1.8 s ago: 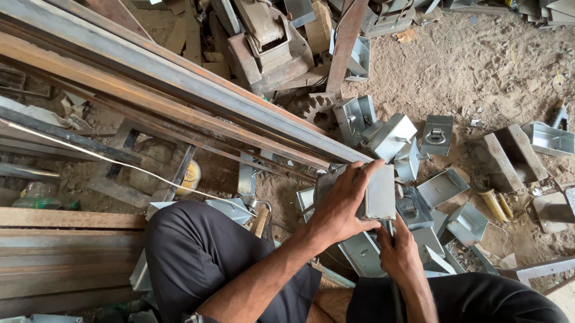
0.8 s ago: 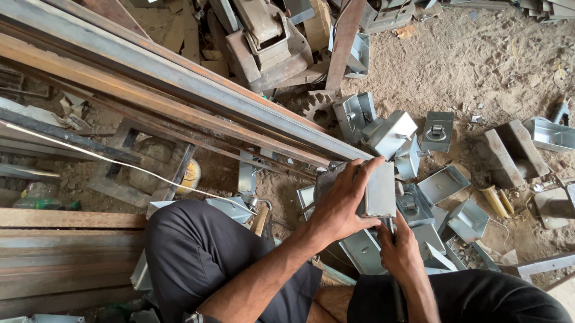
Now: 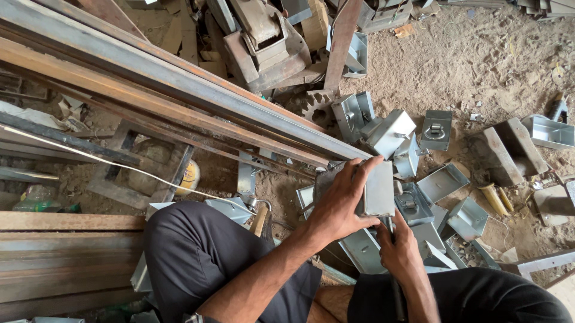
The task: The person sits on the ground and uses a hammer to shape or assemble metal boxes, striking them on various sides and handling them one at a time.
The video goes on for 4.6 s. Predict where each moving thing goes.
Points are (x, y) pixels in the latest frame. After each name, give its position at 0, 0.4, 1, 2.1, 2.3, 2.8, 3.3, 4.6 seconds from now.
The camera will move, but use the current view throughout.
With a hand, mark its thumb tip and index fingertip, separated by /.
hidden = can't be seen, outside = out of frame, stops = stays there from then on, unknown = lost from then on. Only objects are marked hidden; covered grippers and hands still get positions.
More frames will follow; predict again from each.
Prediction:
galvanized metal box: (377, 188) (377, 189) (378, 189) (378, 188) (377, 188) (372, 187) (369, 187) (339, 196)
metal-handled hammer: (391, 236) (391, 235) (391, 235) (392, 237) (391, 236) (393, 234) (425, 253) (414, 241)
left hand: (380, 226)/(377, 156) (380, 226)/(377, 156) (380, 226)/(378, 157) (380, 225)/(377, 156) (380, 226)/(376, 156) (376, 225)/(360, 148) (372, 223)/(360, 152) (297, 180)/(365, 143)
right hand: (378, 224)/(384, 204) (379, 224)/(384, 202) (378, 224)/(385, 203) (378, 223)/(384, 203) (378, 224)/(384, 203) (382, 225)/(396, 198) (409, 258)/(433, 215) (423, 223)/(418, 209)

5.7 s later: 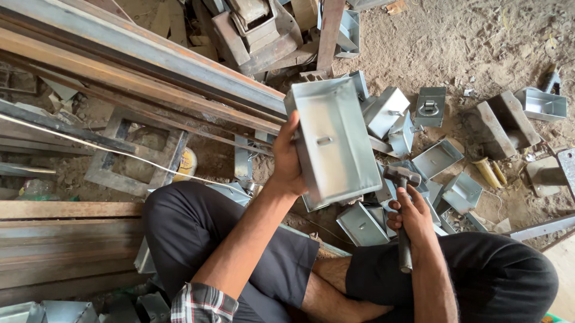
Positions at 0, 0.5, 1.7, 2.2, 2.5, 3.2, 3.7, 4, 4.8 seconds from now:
galvanized metal box: (332, 142) (346, 171) (345, 161) (344, 164) (345, 164) (346, 164) (342, 162) (342, 165) (347, 161)
metal-handled hammer: (403, 214) (399, 208) (368, 191) (391, 189) (373, 187) (376, 186) (400, 190) (391, 204) (397, 237)
left hand: (293, 112)/(343, 107) (359, 151)/(334, 128) (337, 141)/(334, 125) (339, 140)/(335, 121) (339, 144)/(332, 126) (341, 143)/(336, 125) (339, 142)/(331, 121) (339, 142)/(334, 122) (347, 141)/(329, 118)
right hand: (400, 190)/(401, 181) (398, 191)/(408, 172) (358, 190)/(374, 156) (384, 188)/(410, 157) (376, 184)/(400, 151) (366, 175)/(381, 144) (391, 194)/(417, 158) (380, 207)/(405, 169) (396, 221)/(404, 203)

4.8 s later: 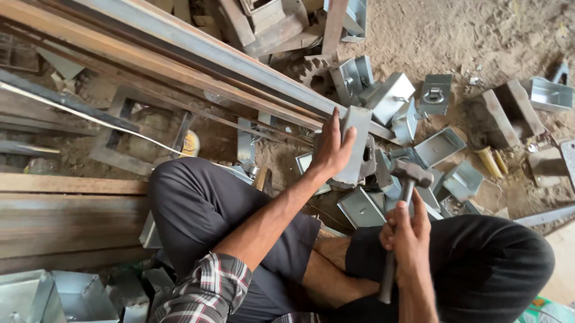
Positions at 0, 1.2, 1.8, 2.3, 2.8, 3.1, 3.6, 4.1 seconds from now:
galvanized metal box: (352, 146) (367, 172) (373, 178) (377, 172) (361, 140) (359, 138) (362, 139) (364, 139)
metal-handled hammer: (401, 220) (402, 222) (406, 218) (397, 214) (406, 211) (420, 210) (415, 167) (404, 161)
left hand: (353, 126)/(335, 103) (380, 159)/(369, 155) (370, 149)/(365, 150) (391, 187)/(373, 147) (380, 168)/(345, 112) (375, 165)/(345, 114) stops
right hand: (400, 204)/(408, 188) (395, 201)/(399, 187) (390, 201)/(398, 186) (376, 206)/(402, 182) (413, 204)/(419, 180) (411, 204)/(444, 179) (412, 166)/(426, 126) (398, 160)/(412, 119)

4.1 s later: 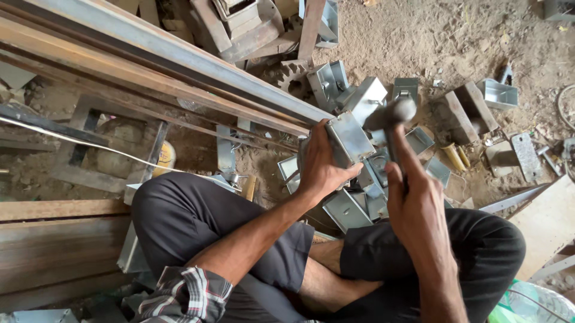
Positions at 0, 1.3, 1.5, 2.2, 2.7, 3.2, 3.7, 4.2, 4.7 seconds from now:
galvanized metal box: (349, 142) (341, 137) (344, 142) (330, 169) (356, 188) (364, 154) (346, 135) (330, 145) (328, 143)
metal-handled hammer: (395, 164) (398, 197) (390, 197) (407, 192) (413, 189) (408, 190) (459, 165) (401, 172) (386, 179)
left hand: (361, 166)/(330, 119) (314, 115)/(349, 120) (316, 115)/(357, 118) (351, 156)/(346, 169) (366, 160)/(350, 159) (368, 184)/(338, 107) (348, 176)/(349, 97) (336, 181)/(370, 117) (336, 181)/(368, 120)
right hand: (390, 163)/(401, 123) (405, 174)/(397, 185) (396, 175)/(390, 183) (403, 167)/(404, 172) (392, 174)/(403, 173) (392, 173)/(409, 172) (455, 154)/(458, 152) (381, 172)/(387, 169) (359, 177)/(373, 176)

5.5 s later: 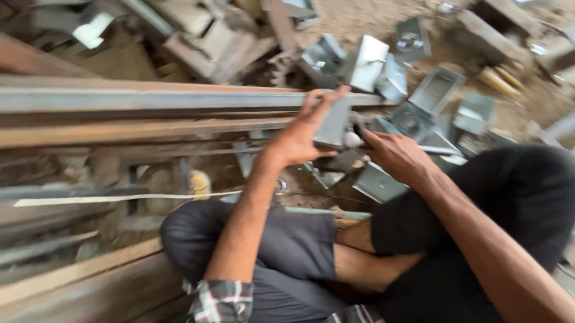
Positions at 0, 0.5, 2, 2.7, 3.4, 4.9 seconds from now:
galvanized metal box: (332, 122) (345, 119) (348, 120) (343, 126) (343, 126) (315, 130)
metal-handled hammer: (395, 144) (406, 151) (403, 147) (400, 154) (400, 151) (406, 120)
left hand: (337, 159)/(347, 87) (344, 159)/(346, 87) (346, 160)/(350, 89) (407, 218)/(485, 199) (471, 222)/(528, 216) (271, 129)/(326, 84)
right hand: (367, 152)/(371, 145) (368, 151)/(378, 146) (368, 138)/(382, 135) (366, 142)/(380, 138) (365, 144)/(377, 138) (391, 111)/(399, 102)

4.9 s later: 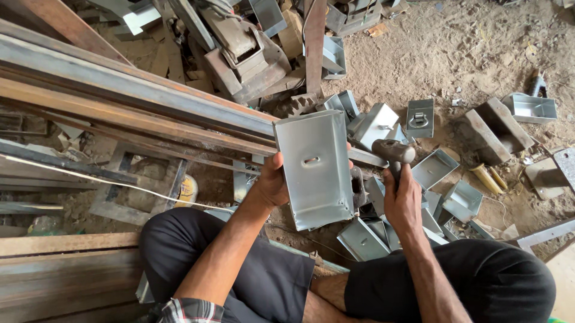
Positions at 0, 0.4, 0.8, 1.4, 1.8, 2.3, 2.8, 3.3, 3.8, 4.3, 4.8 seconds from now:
galvanized metal box: (314, 169) (314, 174) (328, 162) (338, 166) stops
metal-handled hammer: (397, 184) (387, 189) (391, 178) (387, 176) (377, 182) (369, 185) (369, 188) (369, 191) (369, 189) (367, 187) (365, 186)
left hand: (277, 157)/(336, 132) (273, 159)/(337, 131) (322, 156)/(331, 141) (334, 200)/(320, 142) (335, 208)/(312, 146) (334, 205)/(312, 148) stops
right hand: (386, 171)/(394, 166) (376, 177)/(384, 177) (381, 171)/(390, 174) (375, 168)/(384, 169) (366, 177)/(374, 161) (357, 181)/(362, 168) (359, 183)/(362, 167) (355, 186)/(359, 169) stops

